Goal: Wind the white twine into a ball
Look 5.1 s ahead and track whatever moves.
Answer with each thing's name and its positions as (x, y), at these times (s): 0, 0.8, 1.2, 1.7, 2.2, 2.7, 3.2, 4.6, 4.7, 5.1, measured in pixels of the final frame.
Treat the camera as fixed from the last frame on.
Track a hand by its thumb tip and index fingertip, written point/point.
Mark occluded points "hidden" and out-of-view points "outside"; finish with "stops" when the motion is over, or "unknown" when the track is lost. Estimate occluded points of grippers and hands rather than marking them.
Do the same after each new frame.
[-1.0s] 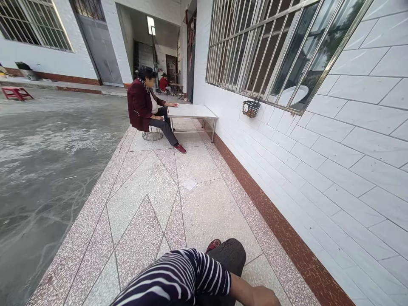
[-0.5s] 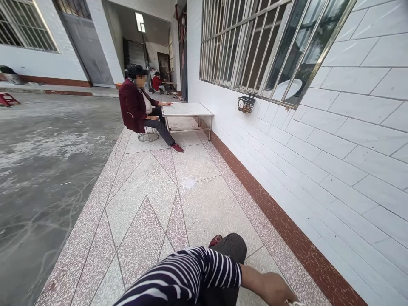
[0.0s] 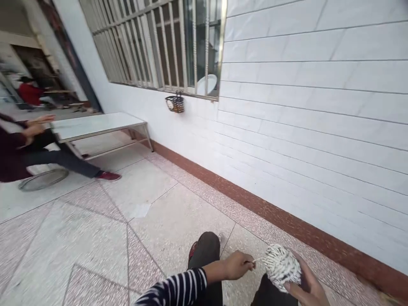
ball of white twine: (282, 267) (304, 247) (306, 233) (316, 259) (311, 286) (285, 274) (290, 264) (287, 280) (290, 276) (286, 265)
left hand: (251, 267)/(254, 274) (256, 252)/(253, 260) (257, 262)/(260, 268) (241, 252)/(241, 258) (281, 198)/(284, 201) (273, 276)/(280, 269) (260, 299)/outside (254, 294)/(258, 299) outside (271, 281)/(270, 287)
right hand: (283, 268)/(283, 249) (299, 262)/(312, 240) (302, 246)/(317, 230) (310, 272)/(328, 254) (307, 300)/(320, 279) (285, 290)/(293, 269) (282, 268)/(297, 262) (286, 282)/(294, 282) (288, 280)/(296, 278) (293, 272)/(291, 264)

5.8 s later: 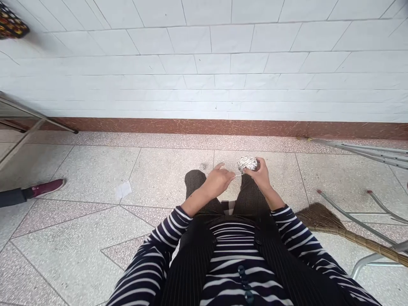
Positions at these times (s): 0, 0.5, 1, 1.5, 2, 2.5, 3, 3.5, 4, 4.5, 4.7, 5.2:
ball of white twine: (248, 164) (262, 151) (251, 150) (259, 142) (246, 159) (240, 175) (249, 170) (275, 139) (271, 142) (257, 149) (251, 152) (242, 151)
left hand: (234, 177)/(233, 180) (231, 176)/(232, 180) (241, 162)/(244, 168) (237, 170)/(242, 172) (234, 170)/(232, 178) (237, 164)/(235, 168) (233, 166)/(235, 170) (236, 159)/(242, 158) (235, 165)/(237, 157) (239, 162)/(240, 171) (236, 169)/(238, 175) (230, 167)/(234, 173)
right hand: (245, 167)/(254, 158) (267, 156)/(264, 151) (253, 158)/(254, 146) (259, 151)/(262, 141) (242, 165)/(250, 151) (243, 179)/(240, 169) (254, 179)/(249, 156) (274, 150)/(286, 125) (273, 154)/(278, 128) (259, 156)/(262, 136) (253, 160)/(258, 140) (241, 164)/(246, 141)

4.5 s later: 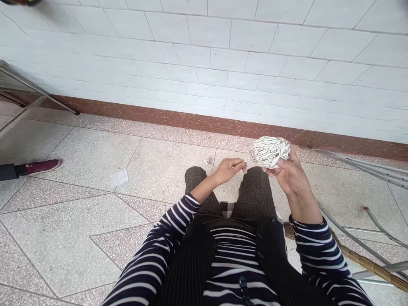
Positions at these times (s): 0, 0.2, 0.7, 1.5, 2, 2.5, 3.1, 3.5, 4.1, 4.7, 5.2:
ball of white twine: (270, 152) (263, 155) (255, 153) (257, 157) (268, 154) (264, 149) (259, 142) (248, 152) (241, 176) (274, 146) (315, 145)
left hand: (246, 164)/(246, 173) (242, 170)/(243, 177) (236, 168)/(239, 174) (241, 180)/(241, 187) (235, 182)/(237, 184) (234, 171)/(234, 162) (235, 163)/(235, 171) (236, 168)/(231, 177) (236, 163)/(237, 166) (227, 151)/(229, 156) (226, 128)/(225, 135)
right hand: (272, 160)/(277, 140) (265, 163)/(271, 144) (253, 166)/(260, 142) (256, 164)/(262, 147) (267, 164)/(276, 144) unknown

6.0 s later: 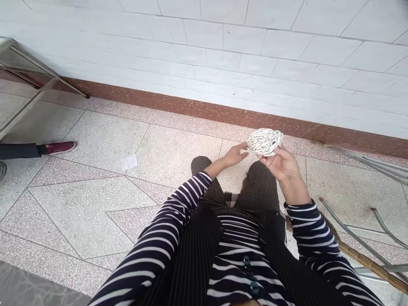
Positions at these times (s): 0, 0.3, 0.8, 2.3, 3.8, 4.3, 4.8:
ball of white twine: (265, 142) (261, 145) (264, 144) (253, 173) (261, 166) (277, 152) (277, 154)
left hand: (248, 153)/(251, 147) (251, 151)/(252, 155) (244, 168)/(242, 174) (238, 162)/(242, 155) (246, 158)/(246, 163) (241, 156)/(243, 159) (236, 150)/(240, 147)
right hand: (271, 150)/(272, 139) (268, 152)/(267, 141) (263, 150)/(270, 137) (259, 172)/(254, 169) (270, 168)/(260, 151) (285, 155)/(276, 138) (286, 157)/(280, 144)

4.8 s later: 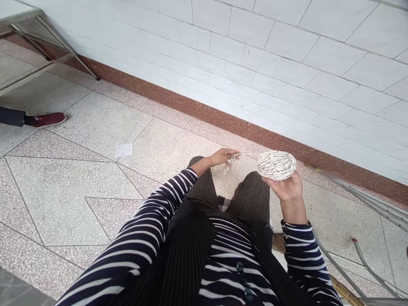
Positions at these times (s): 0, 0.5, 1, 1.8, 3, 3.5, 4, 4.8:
ball of white twine: (276, 165) (294, 177) (262, 165) (274, 173) (265, 163) (265, 158) (246, 175) (251, 183)
left hand: (237, 156)/(241, 155) (222, 156)/(225, 154) (253, 163)/(257, 157) (242, 159)/(246, 160) (245, 171)/(245, 175) (239, 181)/(237, 187) (237, 171)/(235, 175) (243, 171)/(247, 171)
right hand: (285, 168)/(280, 156) (307, 171)/(295, 156) (269, 168)/(264, 154) (287, 178)/(274, 153) (273, 166)/(271, 161) (263, 163)/(272, 153) (241, 178)/(247, 170) (254, 193)/(253, 176)

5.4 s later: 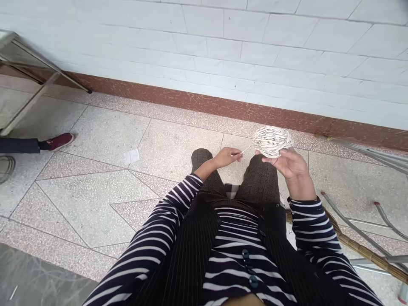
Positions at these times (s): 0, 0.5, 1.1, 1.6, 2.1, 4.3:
ball of white twine: (273, 141) (277, 132) (310, 114) (361, 118) (376, 109) outside
left hand: (242, 156)/(241, 162) (239, 161)/(236, 168) (233, 128)/(231, 133) (228, 123)/(232, 123) (225, 134)/(229, 130) (229, 98)/(234, 100)
right hand: (274, 150)/(272, 130) (269, 137)/(283, 124) (299, 132)/(332, 100) (341, 144)/(396, 98) (343, 134)/(393, 89) outside

